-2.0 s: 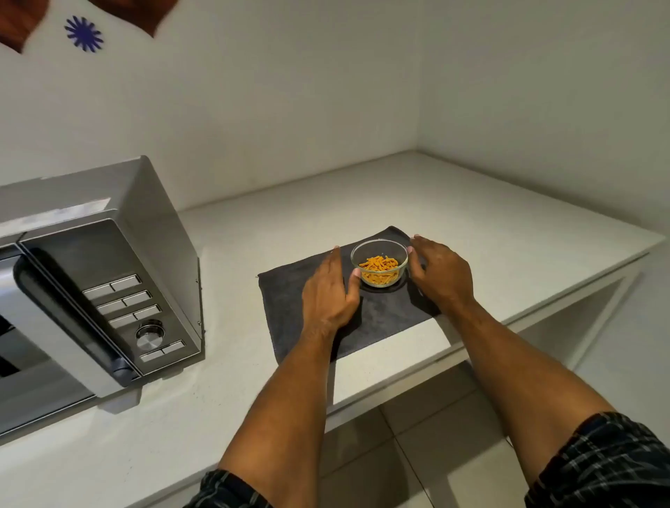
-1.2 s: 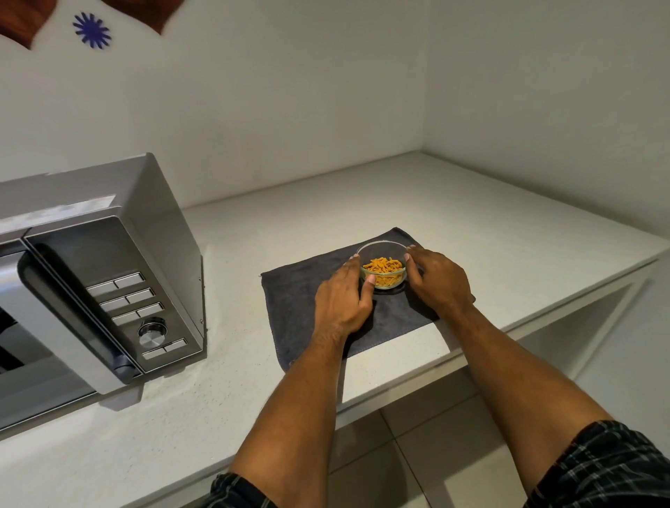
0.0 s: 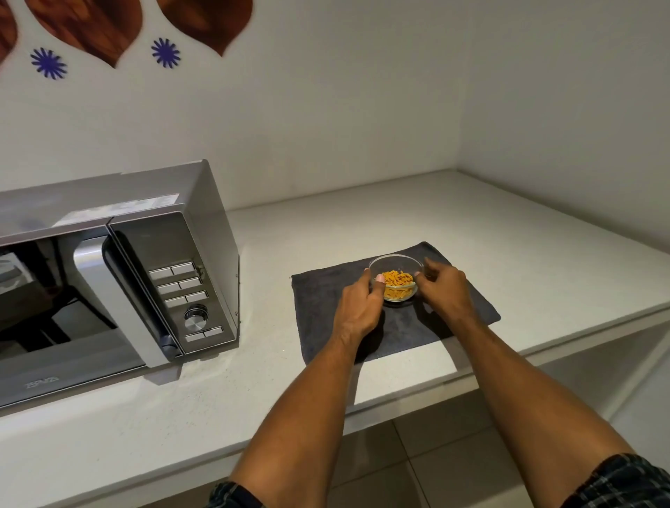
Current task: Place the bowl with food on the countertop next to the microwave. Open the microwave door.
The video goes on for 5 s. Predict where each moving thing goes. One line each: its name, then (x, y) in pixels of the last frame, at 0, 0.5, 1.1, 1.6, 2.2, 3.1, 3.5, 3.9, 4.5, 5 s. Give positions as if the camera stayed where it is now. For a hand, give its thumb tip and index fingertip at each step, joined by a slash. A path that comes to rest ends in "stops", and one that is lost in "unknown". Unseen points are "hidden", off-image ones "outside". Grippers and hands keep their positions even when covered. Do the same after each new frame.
glass bowl of orange food: (396, 280) (349, 289) (337, 294) stops
microwave door with silver handle: (65, 317) (65, 317) (65, 317) (65, 317) outside outside outside outside outside outside
left hand: (379, 275)/(377, 272) (325, 281)/(331, 295) (299, 268)/(297, 263) (106, 247)/(80, 237) (65, 256)/(120, 284) outside unknown
right hand: (417, 274)/(425, 265) (369, 283)/(374, 270) (329, 261)/(343, 242) (169, 239)/(167, 210) (166, 232)/(143, 211) (152, 377)/(141, 385) (73, 433)/(66, 450) outside outside outside

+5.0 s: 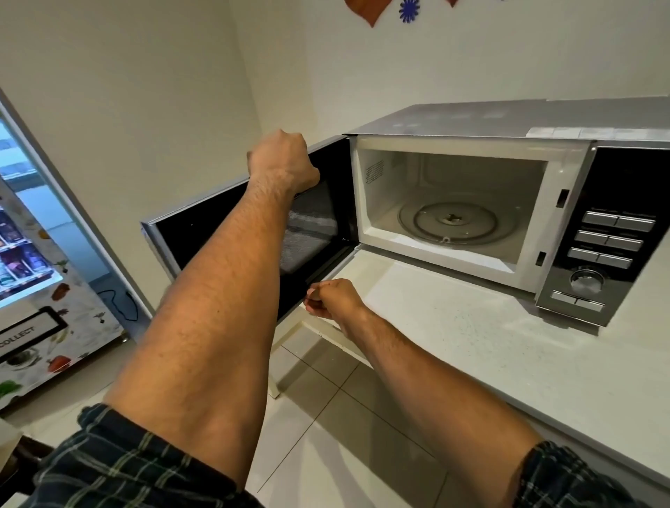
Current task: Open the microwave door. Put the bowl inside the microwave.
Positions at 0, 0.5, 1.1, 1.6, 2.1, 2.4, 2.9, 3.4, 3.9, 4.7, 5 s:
glass bowl of orange food: outside outside outside outside outside outside outside (499, 291) (446, 229) (455, 205) (456, 205)
microwave door with silver handle: (291, 239) (283, 233) (261, 246) stops
left hand: (302, 167)/(292, 162) (299, 169)/(293, 169) (486, 180)/(483, 211) outside outside outside (667, 294)/(668, 313) (462, 257)/(481, 268) (420, 193)/(430, 213) (439, 179)/(444, 197) (441, 178)/(444, 197)
right hand: (312, 297)/(306, 295) (291, 297)/(296, 293) (498, 269)/(494, 290) outside outside outside outside (548, 277)/(525, 275) (473, 207)/(459, 218) (483, 184)/(468, 196) (481, 180)/(477, 193)

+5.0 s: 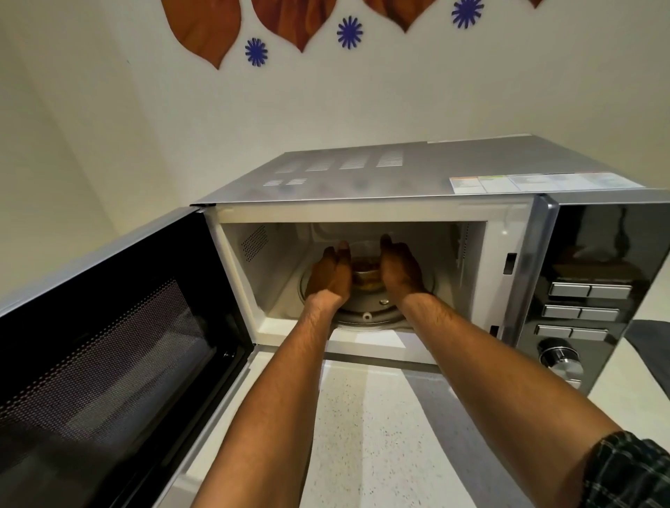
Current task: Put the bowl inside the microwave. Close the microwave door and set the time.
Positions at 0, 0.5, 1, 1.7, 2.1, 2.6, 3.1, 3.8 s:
microwave door with silver handle: (99, 379) (99, 379) (115, 383) (207, 390) (279, 342) (310, 317) (321, 295) (323, 286)
left hand: (342, 240)/(350, 259) (317, 231)/(302, 229) (129, 275)/(85, 292) (198, 276)/(196, 295) (298, 234)/(297, 262) (413, 202)/(408, 185) (505, 226)/(544, 296) (495, 220)/(562, 270)
right hand: (388, 235)/(383, 247) (318, 360)/(313, 372) outside outside (517, 296)/(470, 314) (531, 256)/(493, 231) (560, 215)/(595, 222) (544, 211)/(603, 225)

